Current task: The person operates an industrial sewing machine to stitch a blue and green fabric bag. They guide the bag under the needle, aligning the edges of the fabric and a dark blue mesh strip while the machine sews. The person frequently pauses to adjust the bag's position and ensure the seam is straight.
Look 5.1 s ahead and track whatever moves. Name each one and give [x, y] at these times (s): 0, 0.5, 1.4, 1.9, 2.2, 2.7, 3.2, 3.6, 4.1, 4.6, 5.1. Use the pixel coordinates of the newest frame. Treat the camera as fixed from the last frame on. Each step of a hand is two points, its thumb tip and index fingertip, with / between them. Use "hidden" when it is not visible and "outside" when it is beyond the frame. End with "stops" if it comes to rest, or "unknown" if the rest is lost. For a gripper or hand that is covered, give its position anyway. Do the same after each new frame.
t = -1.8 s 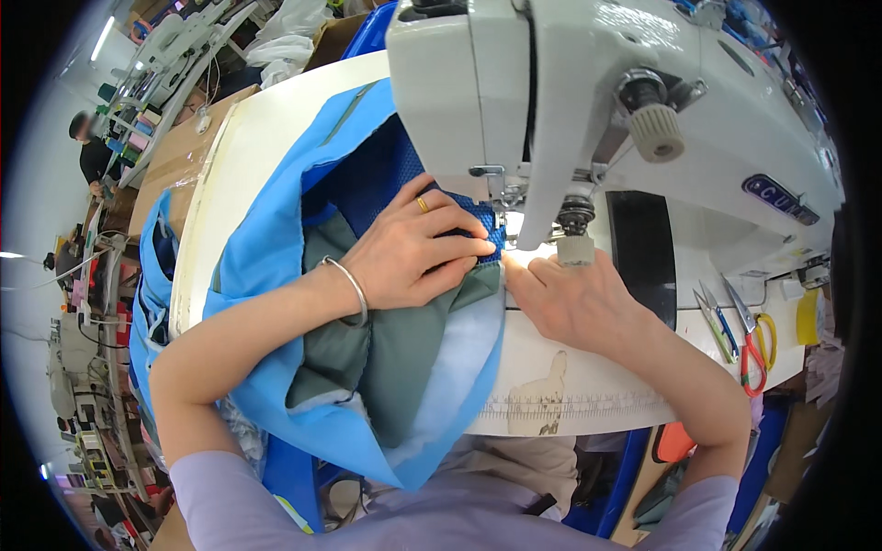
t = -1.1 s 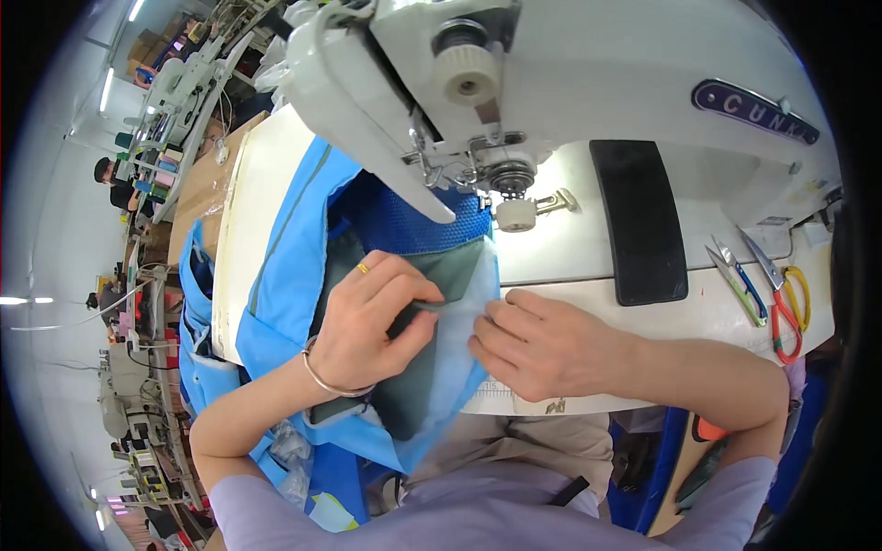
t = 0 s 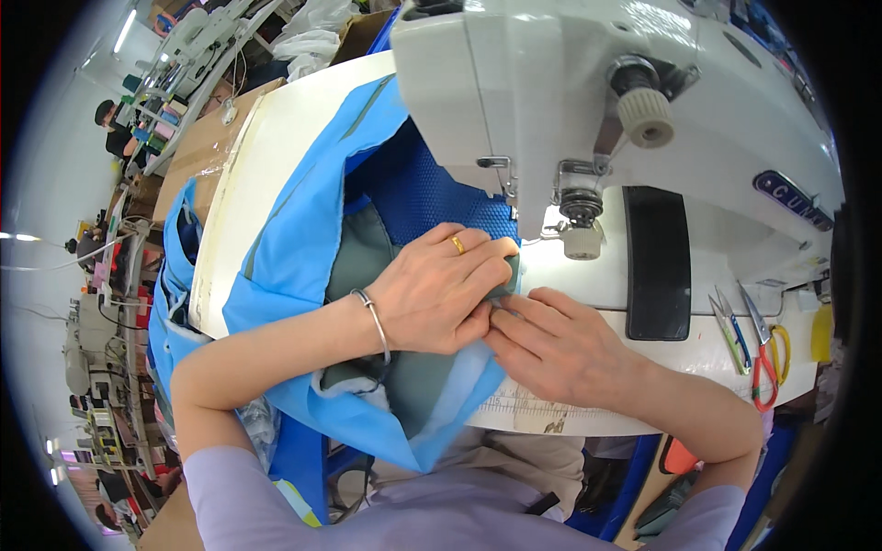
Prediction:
blue and green fabric bag: [372, 269] [371, 255] [375, 246] [375, 243] [371, 237] [355, 264] [338, 311] [368, 300] [365, 322] [372, 331] [385, 312]
left hand: [481, 303]/[496, 277] [484, 274]/[490, 253] [477, 272]/[507, 245] [475, 274]/[512, 247] [476, 263]/[504, 245] [273, 365]/[283, 353] [393, 437]/[424, 427] [201, 233]/[242, 205] [451, 348]/[472, 309] [440, 186]/[429, 156] [466, 163]/[470, 148]
right hand: [512, 356]/[499, 328] [513, 329]/[515, 283] [518, 307]/[514, 269] [520, 317]/[513, 284] [520, 311]/[512, 275] [499, 324]/[487, 293] [363, 498]/[377, 474] [418, 473]/[425, 451] [423, 491]/[411, 479] [413, 506]/[403, 493] [395, 508]/[391, 496]

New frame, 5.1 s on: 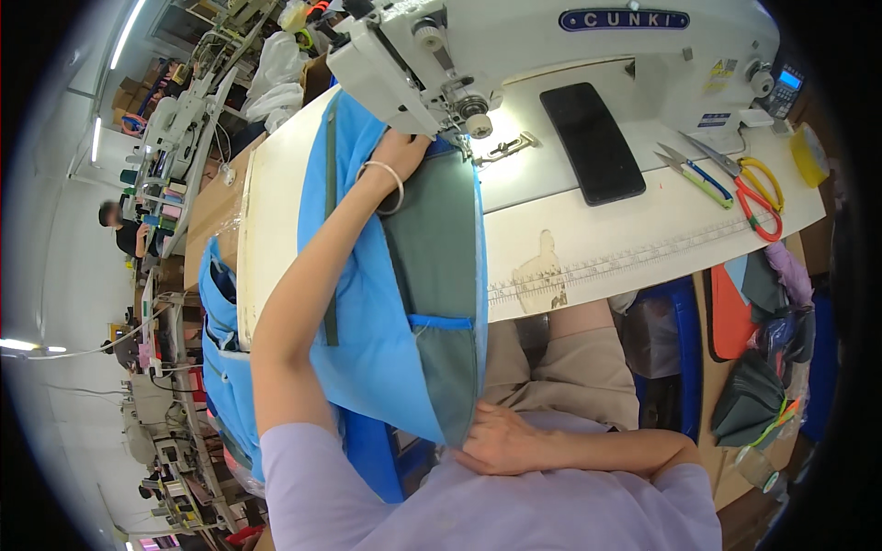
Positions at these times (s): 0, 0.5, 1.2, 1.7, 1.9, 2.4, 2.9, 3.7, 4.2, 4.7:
blue and green fabric bag: [395, 269] [396, 289] [397, 257] [386, 284] [390, 285] [387, 278] [383, 252] [404, 267] [401, 287] [401, 281]
left hand: [426, 142]/[426, 130] [464, 195]/[470, 200] [453, 288]/[470, 287] [460, 264]/[476, 242] [459, 267]/[477, 232] [464, 260]/[490, 228] [457, 245]/[486, 216] [321, 359]/[330, 352] [339, 353]/[363, 344] [333, 374]/[355, 358]
right hand: [457, 454]/[449, 441] [464, 468]/[453, 458] [458, 463]/[442, 449] [468, 466]/[456, 454] [469, 469]/[458, 455] [482, 477]/[470, 469] [475, 459]/[461, 445] [503, 361]/[513, 341] [476, 431]/[485, 409] [470, 455]/[486, 426]

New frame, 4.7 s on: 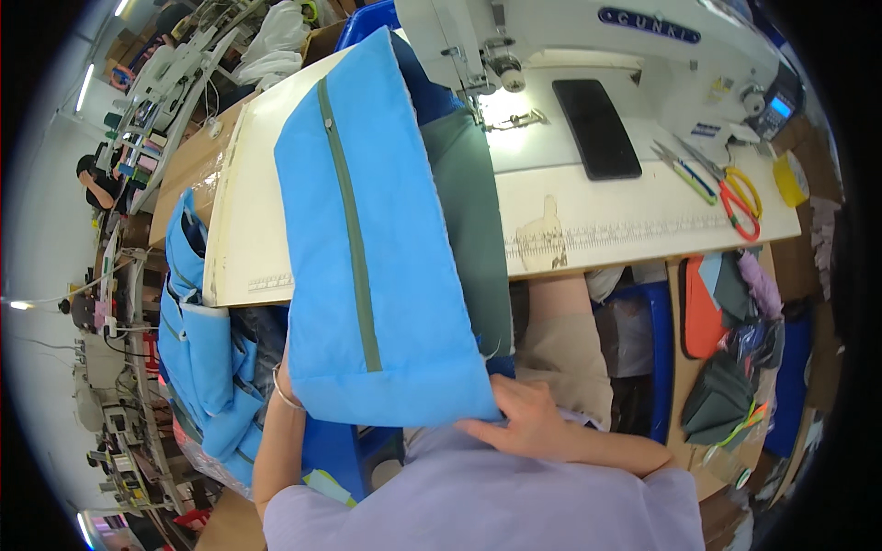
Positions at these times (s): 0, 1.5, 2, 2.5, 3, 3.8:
blue and green fabric bag: [393, 241] [382, 162] [381, 133] [362, 118] [367, 201] [372, 216]
left hand: [303, 338]/[328, 324] [294, 214]/[325, 207] [295, 150]/[319, 153] [232, 124]/[250, 125] [246, 321]/[258, 319] [445, 307]/[470, 251]
right hand: [457, 426]/[474, 396] [463, 297]/[473, 259] [460, 233]/[465, 199] [460, 245]/[456, 222] [446, 316]/[453, 307] [475, 325]/[470, 304]

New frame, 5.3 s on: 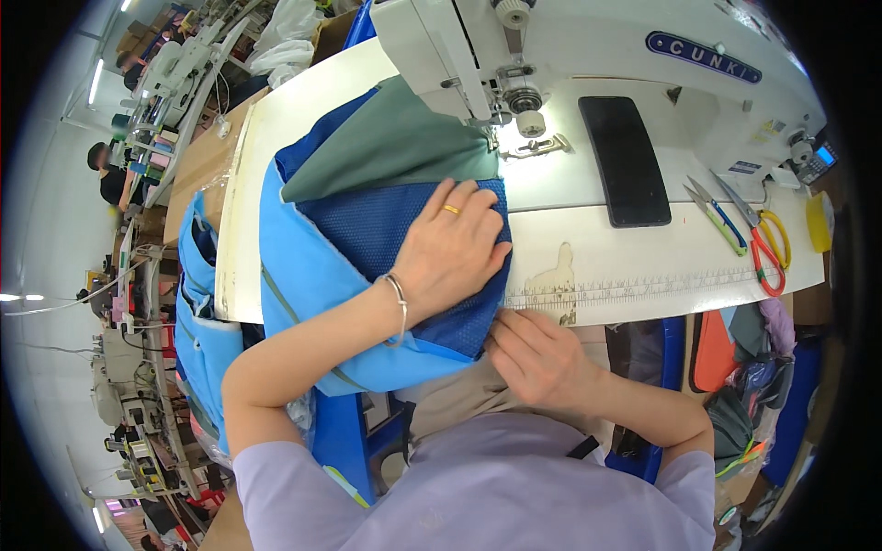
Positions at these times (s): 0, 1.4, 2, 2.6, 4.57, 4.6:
blue and green fabric bag: [375, 241] [378, 229] [370, 208] [370, 198] [379, 204] [380, 203]
left hand: [491, 247]/[491, 223] [472, 245]/[503, 196] [473, 235]/[499, 189] [471, 218]/[498, 173] [422, 289]/[459, 244] [422, 287]/[458, 240]
right hand: [504, 360]/[501, 340] [516, 272]/[517, 259] [520, 265]/[512, 246] [514, 251]/[506, 231] [494, 312]/[487, 286] [497, 311]/[490, 286]

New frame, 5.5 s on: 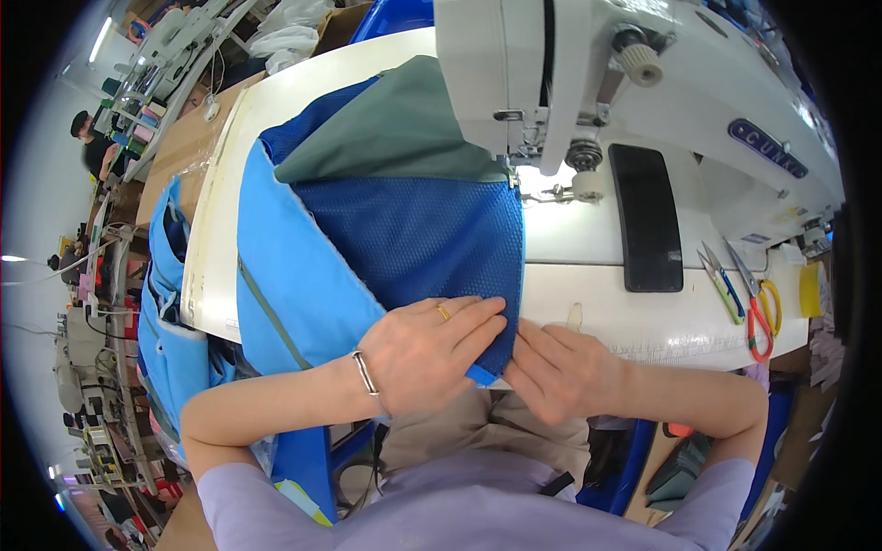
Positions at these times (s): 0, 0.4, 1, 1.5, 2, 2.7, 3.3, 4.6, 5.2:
blue and green fabric bag: [375, 234] [376, 218] [369, 187] [353, 198] [360, 243] [372, 254] [369, 234] [372, 211] [374, 203]
left hand: [458, 370]/[498, 315] [461, 334]/[507, 291] [462, 251]/[503, 221] [397, 402]/[415, 407] [368, 372]/[380, 378] [467, 239]/[501, 197] [458, 267]/[480, 253] [480, 226]/[503, 213] [483, 221]/[489, 201]
right hand: [527, 373]/[518, 351] [530, 349]/[520, 326] [520, 279]/[512, 255] [462, 286]/[458, 249] [453, 416]/[439, 400] [468, 421]/[452, 401] [498, 408]/[491, 384] [524, 355]/[507, 328] [506, 335]/[509, 323]

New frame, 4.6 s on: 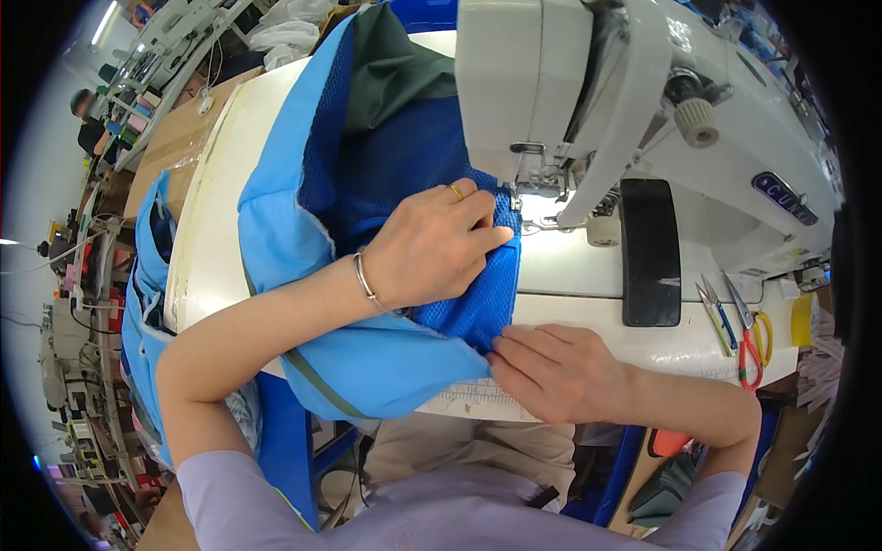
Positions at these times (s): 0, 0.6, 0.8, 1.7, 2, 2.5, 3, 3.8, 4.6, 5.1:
blue and green fabric bag: [365, 227] [367, 220] [374, 211] [373, 216] [374, 219] [374, 207] [381, 204] [378, 208] [378, 204] [322, 212]
left hand: [477, 249]/[503, 237] [481, 244]/[489, 224] [481, 236]/[487, 214] [475, 244]/[496, 228] [484, 222]/[501, 211] [481, 219]/[498, 214] [476, 206]/[486, 203] [487, 216]/[501, 213] [487, 219]/[500, 218] [421, 205]/[434, 201]
right hand: [515, 384]/[501, 357] [499, 363]/[502, 352] [499, 363]/[501, 351] [505, 363]/[507, 348] [510, 349]/[514, 330] [507, 338]/[517, 320] [506, 322]/[514, 306] [594, 188]/[594, 180] [560, 247]/[570, 252] [562, 254]/[570, 261]

